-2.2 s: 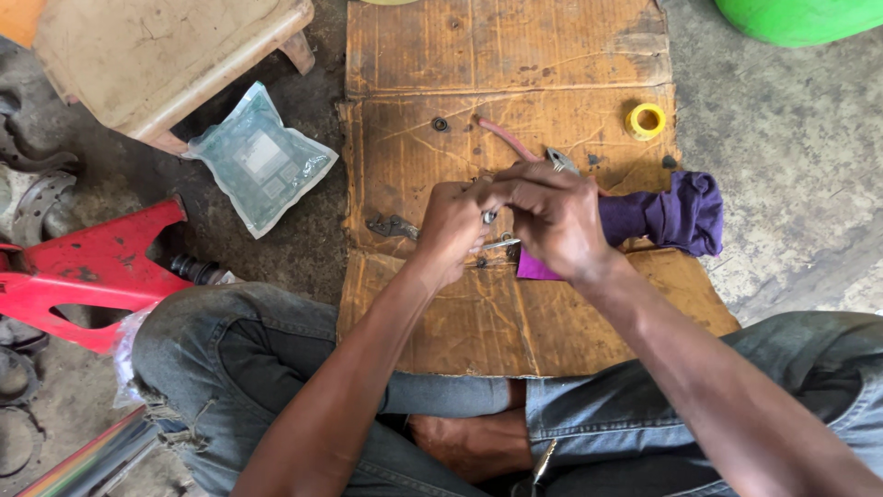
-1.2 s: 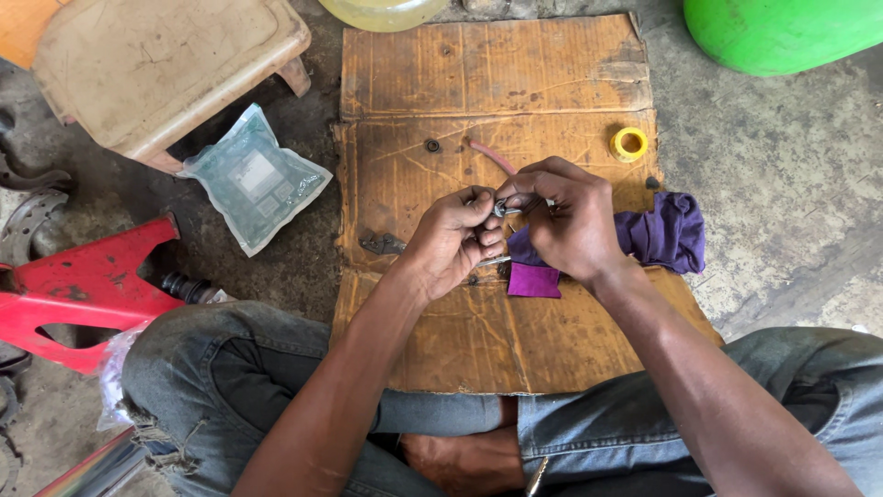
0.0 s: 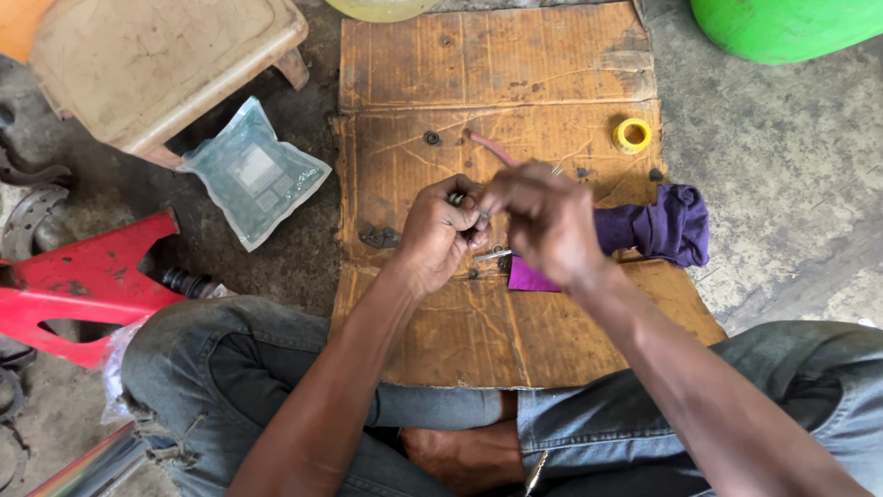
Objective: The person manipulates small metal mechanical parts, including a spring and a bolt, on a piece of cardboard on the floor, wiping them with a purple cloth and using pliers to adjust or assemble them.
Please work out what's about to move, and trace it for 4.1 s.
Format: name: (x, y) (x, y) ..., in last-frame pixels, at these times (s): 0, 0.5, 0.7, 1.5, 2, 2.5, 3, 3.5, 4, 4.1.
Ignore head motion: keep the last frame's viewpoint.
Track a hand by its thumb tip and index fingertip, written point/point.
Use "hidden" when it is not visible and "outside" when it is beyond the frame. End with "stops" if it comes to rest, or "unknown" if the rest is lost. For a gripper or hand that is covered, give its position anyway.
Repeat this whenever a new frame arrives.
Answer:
small cylindrical metal piston: (466, 204) (423, 171) (417, 168) (429, 179) (430, 178) (432, 179) (438, 180) (459, 188) (467, 199) (467, 198)
red-handled combination pliers: (562, 193) (562, 193) (569, 203) (605, 106) (642, 109) (607, 134) hidden hidden hidden hidden
purple cloth: (631, 229) (631, 229) (631, 229) (592, 239) (555, 239) (567, 213) stops
left hand: (475, 218)/(470, 206) (418, 158)/(418, 166) (409, 158)/(411, 169) (421, 170)/(424, 176) (420, 169)/(423, 175) (424, 171)/(426, 177) (430, 172)/(433, 178) (454, 183)/(458, 188) (463, 191)/(465, 191) (464, 191)/(466, 191)
right hand: (536, 204)/(491, 204) (596, 134)/(576, 126) (568, 198)/(592, 183) (615, 135)/(628, 127) (591, 116)/(571, 126) (620, 158)/(606, 162) (680, 135)/(671, 126) (532, 188)/(539, 165) (507, 184)/(521, 177) (506, 184)/(510, 178)

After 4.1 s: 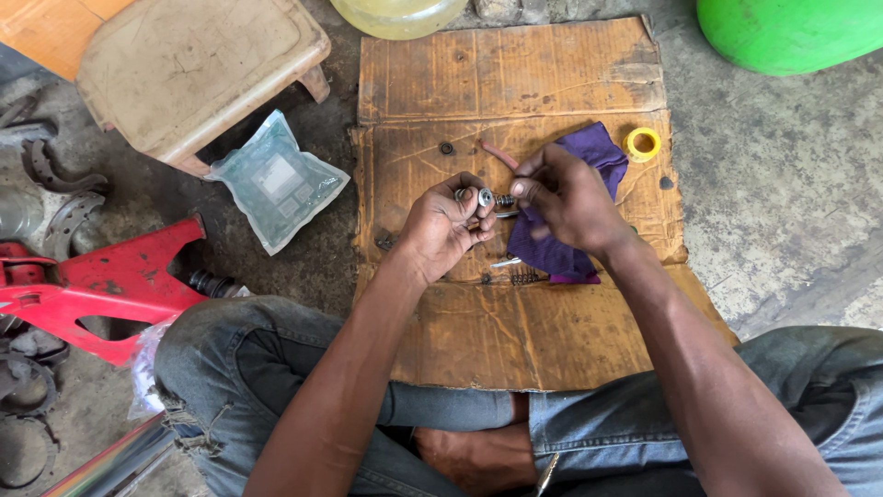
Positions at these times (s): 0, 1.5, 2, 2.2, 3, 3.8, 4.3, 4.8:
dark folded sandpaper strip: (524, 200) (502, 209) (505, 206) (505, 206) hidden (503, 209) (511, 204) (521, 198)
left hand: (477, 191)/(479, 191) (479, 216)/(482, 198) (482, 208)/(482, 201) (481, 210)/(482, 201) (481, 217)/(488, 201) (480, 209)/(483, 205) (476, 217)/(480, 204) (471, 183)/(475, 178)
right hand: (518, 183)/(521, 178) (538, 187)/(498, 191) (527, 186)/(497, 186) (532, 185)/(495, 189) (530, 197)/(495, 197) (525, 195)/(486, 191) (519, 199)/(485, 198) (514, 172)/(511, 169)

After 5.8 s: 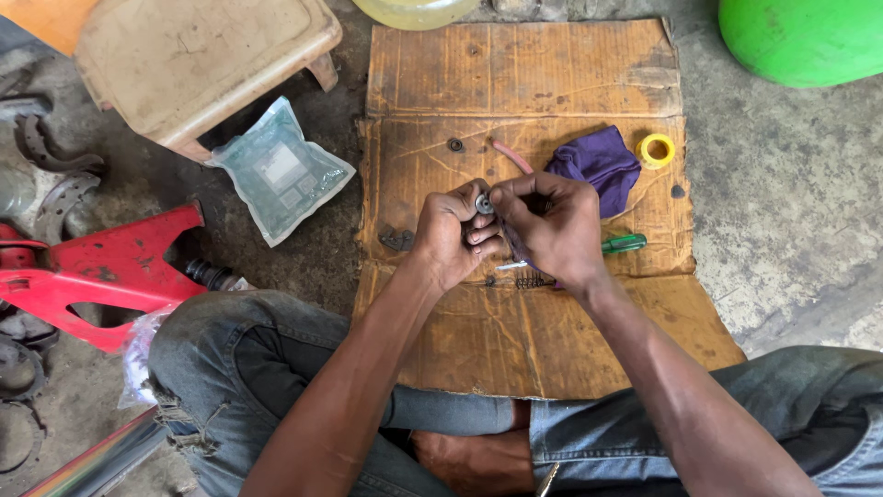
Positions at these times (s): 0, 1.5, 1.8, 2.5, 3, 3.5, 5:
small cylindrical metal piston: (483, 204) (485, 187) (487, 195) (483, 192) (484, 195) (483, 194) (491, 198)
left hand: (479, 200)/(472, 204) (475, 177)/(475, 190) (479, 180)/(479, 199) (476, 184)/(474, 197) (477, 185)/(472, 197) (474, 185)/(472, 197) (485, 204)/(472, 203)
right hand: (497, 194)/(493, 195) (504, 182)/(501, 186) stops

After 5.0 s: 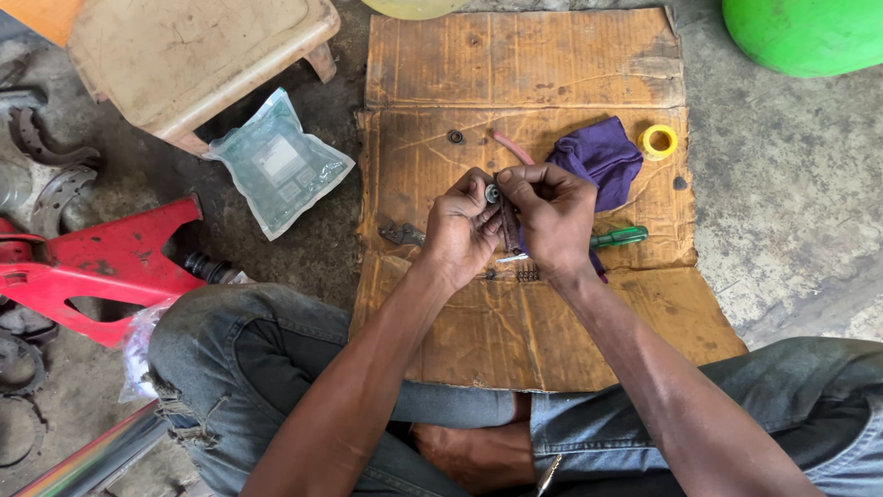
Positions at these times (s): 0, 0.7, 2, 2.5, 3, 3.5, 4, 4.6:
small cylindrical metal piston: (491, 193) (491, 196) (483, 202) (477, 198) (482, 213) (485, 214) (480, 177) (501, 179)
dark folded sandpaper strip: (508, 221) (508, 219) (504, 231) (501, 227) (497, 218) (495, 215) (516, 203) (514, 203)
left hand: (486, 199)/(473, 199) (489, 197)/(484, 197) (477, 193)/(467, 203) (473, 186)/(466, 198) (482, 200)/(477, 210) (482, 204)/(479, 209) (478, 173)/(479, 170) (493, 175)/(504, 194)
right hand: (508, 176)/(507, 179) (508, 178)/(506, 179) (497, 190)/(495, 196) (495, 191)/(494, 194) (491, 202)/(487, 190) (487, 194)/(484, 185) (517, 171)/(511, 164) (519, 168)/(514, 173)

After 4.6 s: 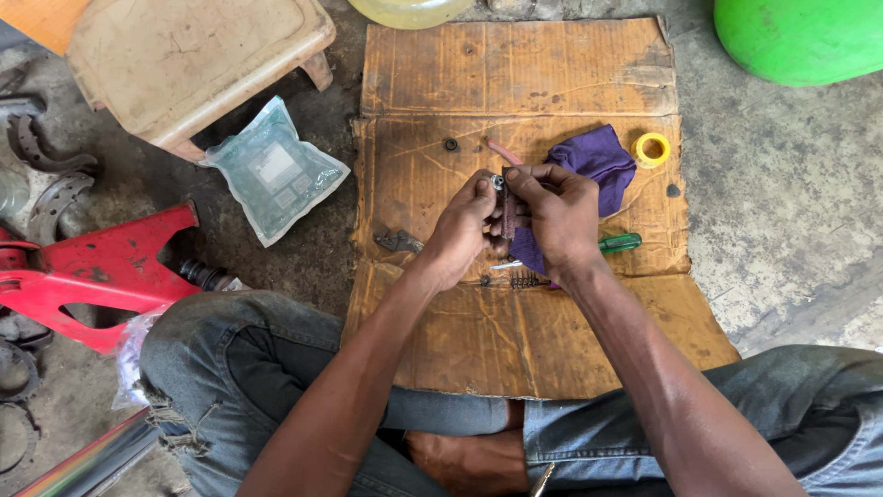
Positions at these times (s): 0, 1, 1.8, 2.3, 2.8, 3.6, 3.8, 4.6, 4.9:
dark folded sandpaper strip: (509, 207) (501, 212) (494, 217) (500, 212) (502, 204) (514, 215) (506, 223) (514, 211) (509, 225)
left hand: (489, 179)/(500, 198) (486, 187)/(503, 195) (481, 186)/(497, 190) (486, 197)/(495, 194) (496, 199)/(503, 195) (510, 195)/(509, 205) (503, 194)/(500, 206) (501, 208)/(512, 211) (501, 196)/(498, 208)
right hand: (514, 172)/(509, 177) (505, 177)/(501, 183) (504, 181)/(502, 187) (506, 176)/(503, 180) (511, 186)/(504, 180) (517, 182)/(511, 178) (511, 191)/(503, 190) (520, 193)/(509, 179) (510, 193)/(501, 196)

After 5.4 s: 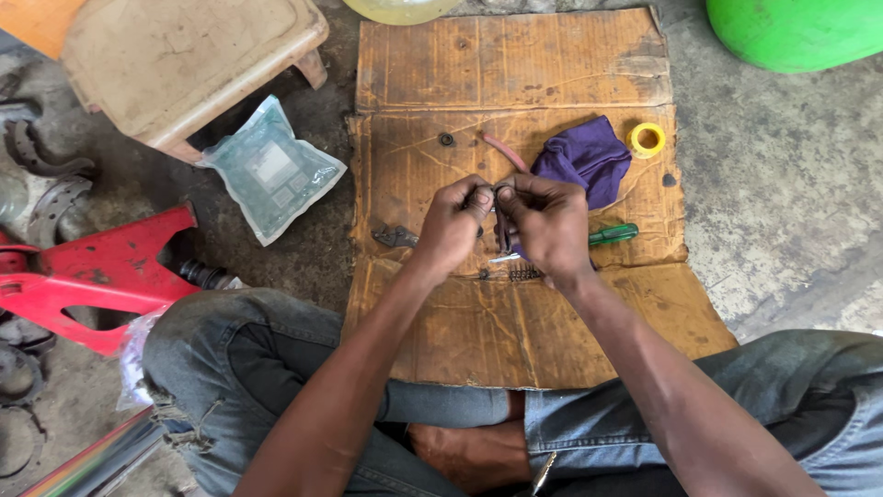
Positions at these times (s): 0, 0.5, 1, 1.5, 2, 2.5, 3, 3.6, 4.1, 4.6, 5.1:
small cylindrical metal piston: (487, 192) (487, 198) (490, 195) (483, 190) (494, 194) (499, 201) (489, 209) (489, 212) (503, 205) (502, 200) (490, 210)
dark folded sandpaper strip: (501, 222) (503, 226) (506, 224) (505, 218) (525, 191) (522, 192) hidden hidden (535, 173) (518, 193) hidden
left hand: (493, 192)/(494, 206) (496, 199)/(493, 209) (495, 192)/(495, 212) (494, 198)/(496, 199) (505, 205)/(511, 196) (502, 207)/(514, 203) (499, 214)/(506, 206) (500, 215)/(506, 211) (506, 212)/(517, 205) (507, 205)/(514, 199) (513, 208)/(519, 213)
right hand: (506, 191)/(497, 184) (505, 192)/(495, 191) (506, 188)/(497, 187) (506, 186)/(503, 180) (522, 168)/(517, 163) (547, 190)/(517, 179) (548, 207)/(513, 200) (541, 200)/(513, 193) (562, 167)/(537, 161) (525, 194)/(513, 181) (543, 205)/(510, 193)

